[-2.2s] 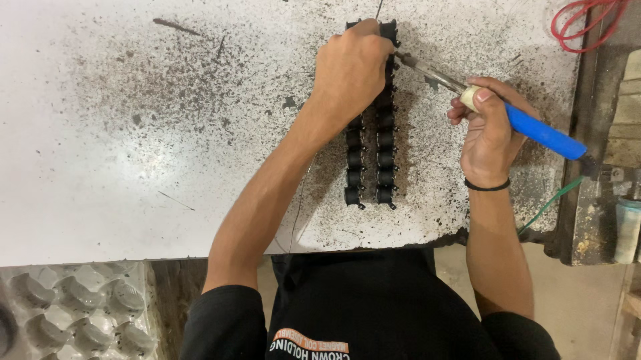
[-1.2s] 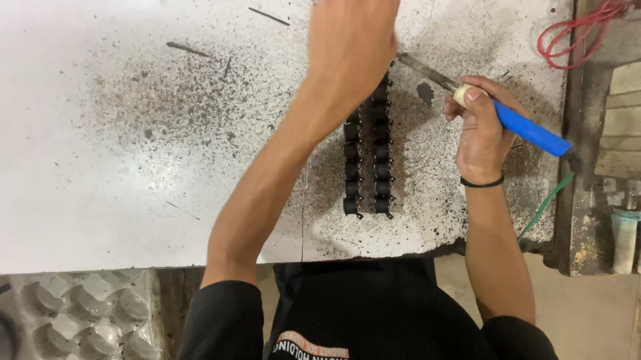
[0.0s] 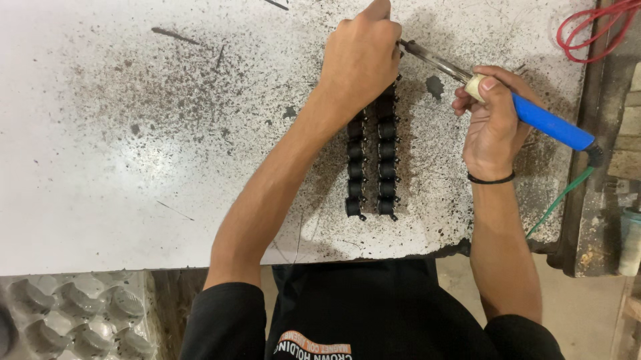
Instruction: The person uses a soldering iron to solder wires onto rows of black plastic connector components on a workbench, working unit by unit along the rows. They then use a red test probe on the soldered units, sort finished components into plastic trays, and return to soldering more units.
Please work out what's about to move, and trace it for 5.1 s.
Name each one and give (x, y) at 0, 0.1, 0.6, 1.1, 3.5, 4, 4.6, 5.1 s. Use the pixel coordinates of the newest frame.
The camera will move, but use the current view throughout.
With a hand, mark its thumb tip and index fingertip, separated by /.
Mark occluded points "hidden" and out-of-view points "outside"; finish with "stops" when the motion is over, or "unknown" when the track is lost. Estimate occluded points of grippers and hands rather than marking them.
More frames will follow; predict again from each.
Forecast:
test probe with red leads: (591, 32) (591, 32) (591, 32) (591, 32) (591, 32) (591, 32) outside (553, 284)
left hand: (389, 42)/(385, 45) (387, 41)/(385, 44) (381, 40)/(385, 42) (379, 45)/(384, 40) (165, 199)/(157, 197) (186, 212)/(175, 205) (405, 277)/(417, 284) (496, 349)/(520, 355)

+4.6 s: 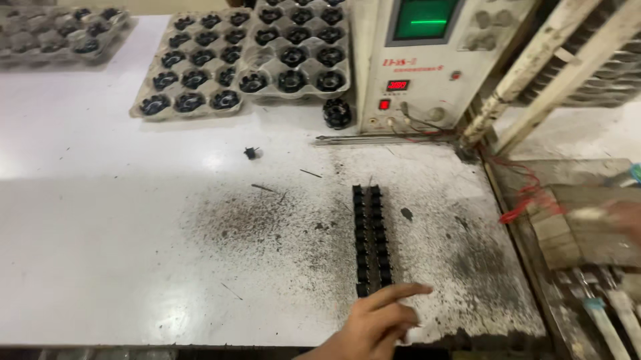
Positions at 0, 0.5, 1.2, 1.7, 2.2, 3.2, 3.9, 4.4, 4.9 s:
test probe with red leads: (586, 213) outside (513, 275) (489, 260) (446, 293) (438, 288) (433, 278) (424, 270) (423, 256)
left hand: (400, 323)/(409, 325) outside (338, 318)/(350, 306) (272, 303)/(271, 292) (257, 307)/(260, 297) (266, 302)/(257, 307) (266, 302)/(259, 300) stops
right hand: (586, 268)/(573, 233) (588, 314)/(601, 297) (503, 275)/(499, 262) (471, 262)/(462, 253) (436, 294)/(434, 280) (429, 287)/(429, 275) (425, 276)/(425, 263) (415, 270)/(415, 259) (412, 254)/(411, 244)

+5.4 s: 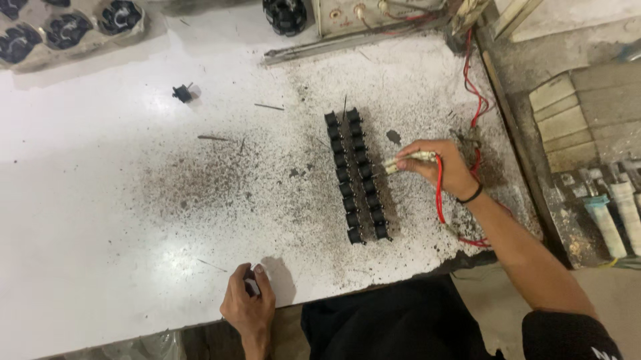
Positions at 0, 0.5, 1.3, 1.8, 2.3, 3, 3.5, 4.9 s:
test probe with red leads: (409, 160) (407, 144) (400, 132) (395, 119) (392, 108) (395, 98) (392, 101) (389, 98)
right hand: (400, 166)/(397, 155) (400, 153)/(398, 142) (393, 140)/(391, 129) (387, 125)/(385, 114) (383, 114)/(382, 106) (387, 105)/(387, 93) (387, 106)/(385, 97) (381, 107)/(381, 95)

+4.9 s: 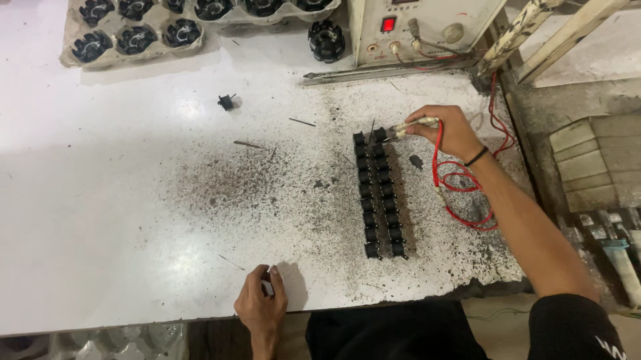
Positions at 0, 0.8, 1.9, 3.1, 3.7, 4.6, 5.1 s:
test probe with red leads: (415, 125) (393, 130) (403, 156) (406, 185) (407, 200) (405, 215) (409, 234)
right hand: (407, 133)/(408, 122) (385, 135)/(385, 125) (398, 165)/(396, 153) (399, 192)/(399, 179) (399, 208)/(399, 195) (398, 223)/(398, 209) (404, 242)/(402, 228)

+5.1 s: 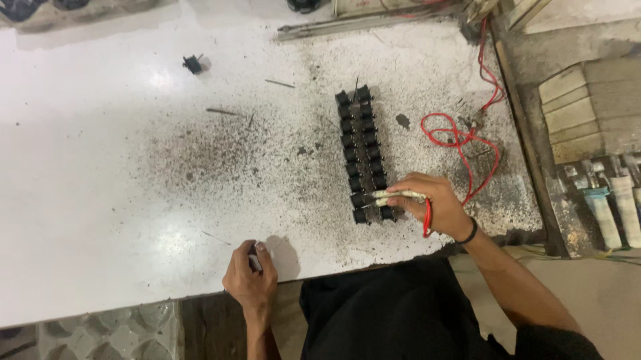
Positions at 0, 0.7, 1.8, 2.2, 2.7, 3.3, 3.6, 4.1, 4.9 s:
test probe with red leads: (397, 197) (400, 214) (479, 91) stops
thin solder wire: hidden hidden hidden (204, 192) (215, 219) (218, 206) stops
clear plastic tray: (115, 334) (115, 334) (115, 334) (115, 334) (115, 334) (115, 334) (115, 334) outside outside
single black bobbin: (191, 64) (191, 64) (191, 64) (191, 64) (191, 64) (144, 114) (128, 121) stops
left hand: (257, 241)/(253, 242) (256, 243)/(253, 244) (283, 204)/(269, 198) (203, 228)/(191, 240) (192, 261)/(196, 250) (199, 261)/(171, 276) (179, 315)/(154, 321) (153, 291)/(159, 294) outside
right hand: (392, 205)/(390, 191) (396, 222)/(392, 208) (287, 259)/(290, 249) (222, 139)/(221, 135) (207, 107)/(201, 89) (140, 128)/(137, 104) (276, 99)/(264, 101) (366, 99)/(336, 111) (354, 111)/(329, 112)

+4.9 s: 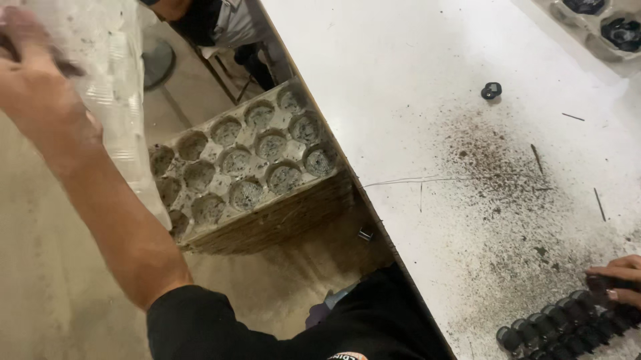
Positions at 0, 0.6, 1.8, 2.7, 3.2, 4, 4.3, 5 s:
clear plastic tray: (90, 100) (431, 209) (445, 184) (453, 179) stops
bunch of three black bobbins: (606, 285) (610, 281) hidden (584, 151) stops
bunch of three black bobbins: (556, 315) (556, 315) (601, 214) (618, 212) stops
pair of black bobbins: hidden hidden hidden outside (567, 226) (567, 226) (567, 226) hidden
single black bobbin: (578, 287) (578, 287) (578, 287) (578, 287) (577, 271) (563, 211) (563, 211) hidden
bunch of three black bobbins: (586, 338) (586, 338) (586, 338) (586, 338) (586, 338) (608, 285) (607, 112) (591, 103)
left hand: (47, 29)/(60, 44) (599, 284)/(622, 264) (521, 174)/(561, 152) (513, 176)/(551, 134) (522, 175)/(556, 133) (515, 176)/(562, 130) (535, 179)/(581, 112) (537, 273)/(570, 235)
right hand: (588, 286)/(570, 257) (594, 288)/(584, 268) (580, 232)/(573, 211) (605, 267)/(598, 263) (578, 273)/(594, 266) (586, 289)/(583, 267) (601, 106)/(605, 84) outside/(556, 340)

